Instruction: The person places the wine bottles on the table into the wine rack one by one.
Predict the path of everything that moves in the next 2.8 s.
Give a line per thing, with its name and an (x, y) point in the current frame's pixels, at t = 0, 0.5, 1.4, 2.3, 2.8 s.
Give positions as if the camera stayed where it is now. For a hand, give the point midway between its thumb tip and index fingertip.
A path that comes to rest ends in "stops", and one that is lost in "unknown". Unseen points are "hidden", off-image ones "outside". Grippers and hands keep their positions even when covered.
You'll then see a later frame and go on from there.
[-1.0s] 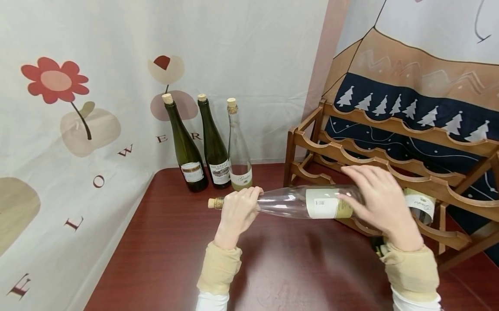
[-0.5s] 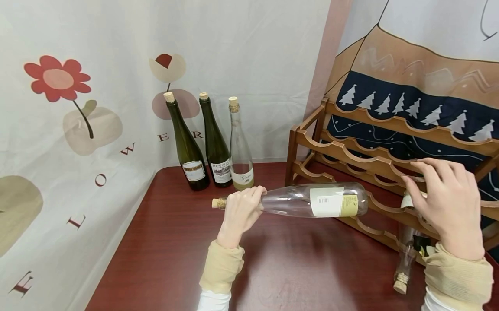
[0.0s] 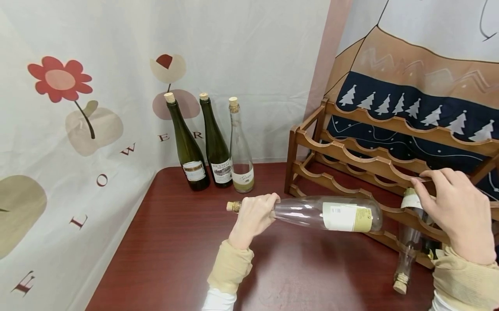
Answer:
clear glass wine bottle with cork: (307, 213) (314, 222) (322, 226) (336, 231) (351, 232)
left hand: (266, 207) (274, 216) (284, 226) (300, 242) (314, 254)

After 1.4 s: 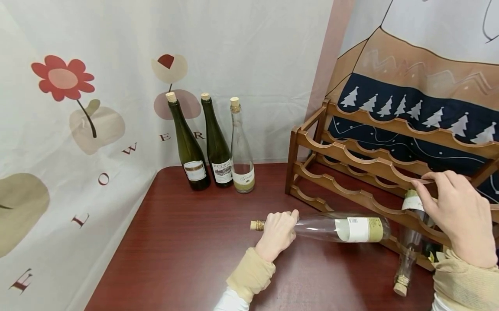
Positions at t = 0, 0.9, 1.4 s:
clear glass wine bottle with cork: (323, 227) (337, 232) (352, 233)
left hand: (284, 226) (300, 243) (314, 255)

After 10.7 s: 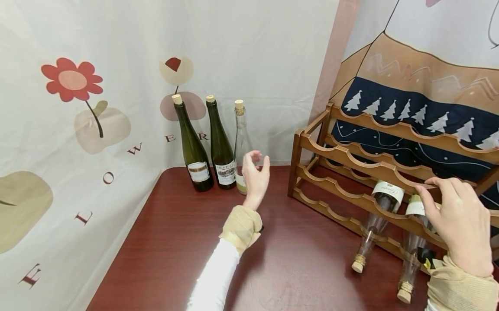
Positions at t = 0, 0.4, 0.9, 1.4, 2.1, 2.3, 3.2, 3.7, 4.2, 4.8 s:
clear glass wine bottle with cork: (243, 149) (243, 149) (244, 150) (245, 151) (244, 159) (242, 161) (223, 178) (213, 186) (211, 193) (221, 193)
left hand: (257, 155) (234, 134) (240, 131) (242, 137) (239, 148) (237, 151) (216, 167) (202, 177) (196, 182) (200, 184)
right hand: (422, 184) (423, 184) (422, 184) (422, 183) (422, 184) (422, 183) (423, 184) (424, 185) (413, 177) (340, 179)

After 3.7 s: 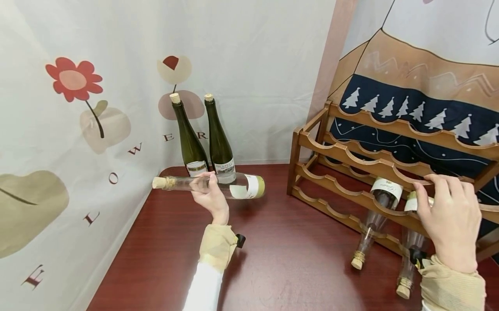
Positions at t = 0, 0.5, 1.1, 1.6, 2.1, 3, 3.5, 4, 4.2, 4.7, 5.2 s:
clear glass wine bottle with cork: (212, 185) (210, 191) (220, 192) (230, 194) (240, 195) (254, 200) (255, 200) (256, 200) (258, 199) (266, 192) (279, 188)
left hand: (202, 176) (195, 181) (199, 183) (207, 185) (216, 185) (230, 187) (230, 188) (232, 187) (234, 186) (245, 179) (263, 188)
right hand: (422, 181) (411, 174) (339, 176) (300, 190) (283, 201) (278, 206) (278, 206) (279, 206) (281, 205) (289, 200) (300, 194)

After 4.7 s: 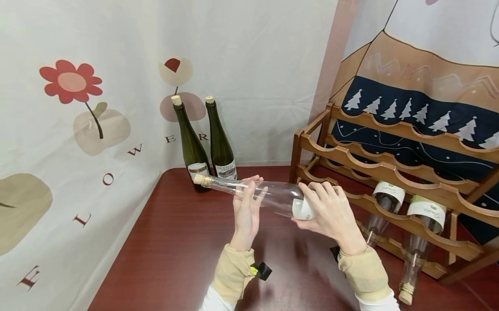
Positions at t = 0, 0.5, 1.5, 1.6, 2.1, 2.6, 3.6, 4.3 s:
clear glass wine bottle with cork: (267, 195) (279, 191) (285, 197) (285, 199) (284, 206) (283, 209) stops
left hand: (246, 182) (263, 191) (254, 197) (253, 197) (253, 201) (249, 208) (249, 213) (249, 214)
right hand: (290, 203) (301, 197) (306, 202) (305, 204) (301, 209) stops

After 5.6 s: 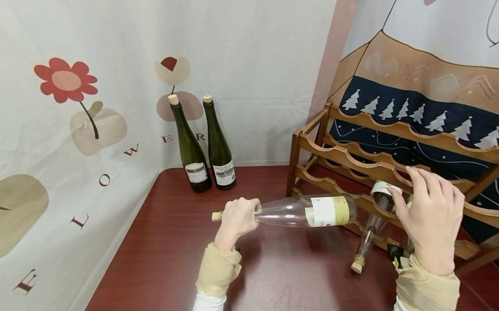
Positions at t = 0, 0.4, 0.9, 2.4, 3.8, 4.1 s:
clear glass wine bottle with cork: (287, 213) (289, 216) (291, 216) (309, 217) (326, 219) (328, 221)
left hand: (249, 217) (252, 220) (255, 220) (276, 232) (296, 244) (299, 246)

